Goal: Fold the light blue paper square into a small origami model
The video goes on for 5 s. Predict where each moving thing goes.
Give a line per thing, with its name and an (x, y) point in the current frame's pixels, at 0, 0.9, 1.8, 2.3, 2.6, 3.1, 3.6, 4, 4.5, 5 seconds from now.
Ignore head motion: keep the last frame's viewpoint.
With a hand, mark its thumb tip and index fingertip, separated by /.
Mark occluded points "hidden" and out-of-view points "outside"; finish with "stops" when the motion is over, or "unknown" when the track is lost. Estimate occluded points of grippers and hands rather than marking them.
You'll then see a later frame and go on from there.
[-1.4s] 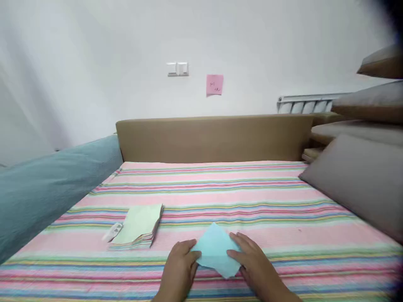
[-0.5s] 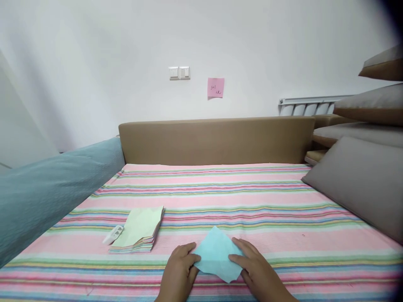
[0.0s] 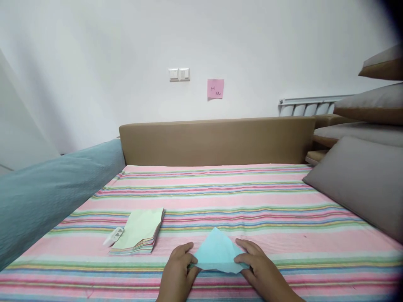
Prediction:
light blue paper square: (218, 253) (218, 250) (216, 244) (220, 244) (219, 249) stops
left hand: (193, 268)/(197, 266) (194, 254)/(191, 264) (223, 277)/(229, 260) (228, 287)/(227, 259) outside/(218, 260) (203, 294)/(203, 260) (192, 277)/(193, 265) (190, 263)/(189, 270) (191, 261)/(196, 251) (191, 260)/(197, 252)
right hand: (243, 268)/(234, 264) (239, 252)/(246, 262) (235, 257)/(230, 249) (234, 275)/(222, 263) (238, 267)/(233, 271) (243, 263)/(242, 275) (245, 263)/(242, 271) (246, 261)/(244, 270) (245, 261)/(243, 260) (244, 259)/(238, 252)

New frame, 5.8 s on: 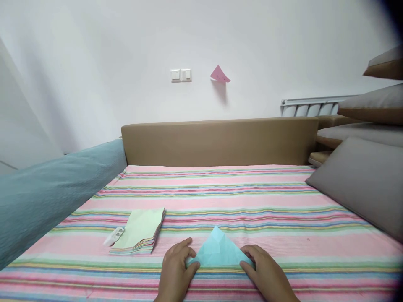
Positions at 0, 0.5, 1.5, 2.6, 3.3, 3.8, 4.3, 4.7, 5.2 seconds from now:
left hand: (193, 264)/(195, 260) (193, 263)/(194, 262) (194, 263)/(195, 262) (193, 261)/(195, 262) (191, 261)/(198, 259) (209, 278)/(212, 271) (203, 273)/(207, 276) (200, 274)/(210, 266) (197, 263)/(204, 264)
right hand: (246, 262)/(241, 256) (247, 263)/(245, 261) (246, 263)/(247, 262) (247, 264)/(247, 263) (244, 271)/(238, 269) (241, 274)/(230, 258) (238, 255)/(238, 272) (238, 258)/(245, 279) (250, 278)/(237, 259)

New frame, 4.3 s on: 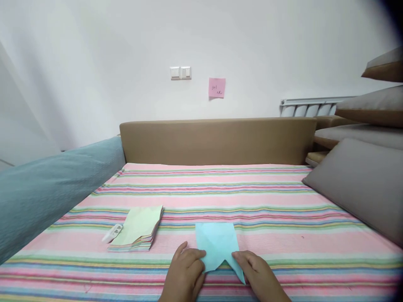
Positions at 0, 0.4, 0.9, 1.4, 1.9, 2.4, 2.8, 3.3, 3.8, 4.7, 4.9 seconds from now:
light blue paper square: (218, 245) (220, 251) (219, 253) (218, 254) (217, 255) (216, 257) (216, 257) (216, 257) (215, 256) (213, 245) (214, 245)
left hand: (200, 269)/(204, 272) (197, 270)/(207, 263) (195, 260)/(201, 260) (194, 259)/(199, 261) (192, 258)/(198, 259) (191, 257)/(198, 257) (192, 255)/(198, 255) (191, 260)/(194, 255) (189, 259)/(191, 260) (190, 253)/(188, 261) (190, 253)/(187, 260)
right hand: (235, 252)/(235, 268) (235, 254)/(241, 275) (246, 274)/(234, 255) (245, 265)/(230, 250) (242, 262)/(228, 251) (242, 264)/(229, 253) (242, 266)/(229, 254) (243, 266)/(231, 255) (242, 263)/(233, 256) (237, 251)/(238, 262) (237, 250)/(239, 259)

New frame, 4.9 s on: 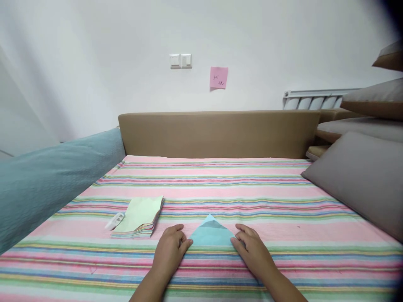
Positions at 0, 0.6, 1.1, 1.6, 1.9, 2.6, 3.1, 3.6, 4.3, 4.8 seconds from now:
left hand: (189, 240)/(186, 246) (189, 240)/(194, 231) (221, 269)/(215, 241) (219, 275)/(215, 241) (220, 276)/(215, 242) (211, 275)/(210, 244) (199, 264)/(199, 246) (190, 250)/(192, 250) (186, 245)/(183, 254) (185, 245)/(188, 231)
right hand: (234, 237)/(235, 246) (233, 239)/(233, 230) (233, 240)/(232, 231) (220, 257)/(211, 245) (221, 258)/(213, 245) (233, 249)/(226, 248) (235, 247)/(228, 249) (236, 245)/(231, 250) (240, 245)/(238, 252) (239, 244)/(238, 244)

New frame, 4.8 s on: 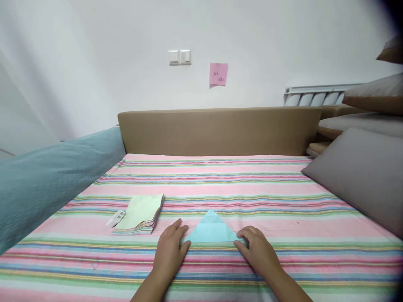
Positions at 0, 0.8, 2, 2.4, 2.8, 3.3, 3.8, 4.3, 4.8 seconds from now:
light blue paper square: (211, 230) (211, 231) (213, 245) (214, 245) (213, 243) (213, 240) (216, 238) (214, 233) (209, 227)
left hand: (185, 241)/(188, 228) (185, 243)/(190, 240) (190, 239)/(189, 241) (190, 237)/(188, 245) (190, 235)/(187, 247) (192, 242)/(187, 256) (203, 255)/(208, 240) (220, 290)/(220, 251) (230, 291)/(223, 248)
right hand: (238, 240)/(238, 240) (238, 240)/(235, 237) (243, 246)/(228, 245) (233, 241)/(232, 234) (233, 240)/(234, 224) (231, 243)/(231, 224) (233, 234)/(229, 215) (233, 229)/(233, 211) (224, 245)/(214, 238)

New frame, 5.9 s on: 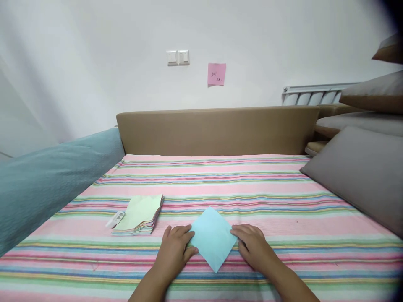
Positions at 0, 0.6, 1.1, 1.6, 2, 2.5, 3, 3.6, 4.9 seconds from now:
light blue paper square: (213, 237) (213, 238) (212, 235) (211, 233) (212, 234) (211, 228) stops
left hand: (195, 249)/(197, 234) (196, 255)/(200, 233) (191, 247)/(199, 235) (189, 237)/(197, 234) (188, 243)/(196, 241) (191, 238)/(191, 241) (190, 233)/(186, 241) (189, 233)/(187, 235) (227, 289)/(222, 242)
right hand: (243, 243)/(229, 232) (241, 244)/(224, 234) (236, 244)/(222, 237) (235, 238)/(224, 234) (236, 244)/(226, 242) (233, 238)/(230, 241) (234, 231)/(237, 241) (234, 233)/(239, 241) (229, 247)/(219, 239)

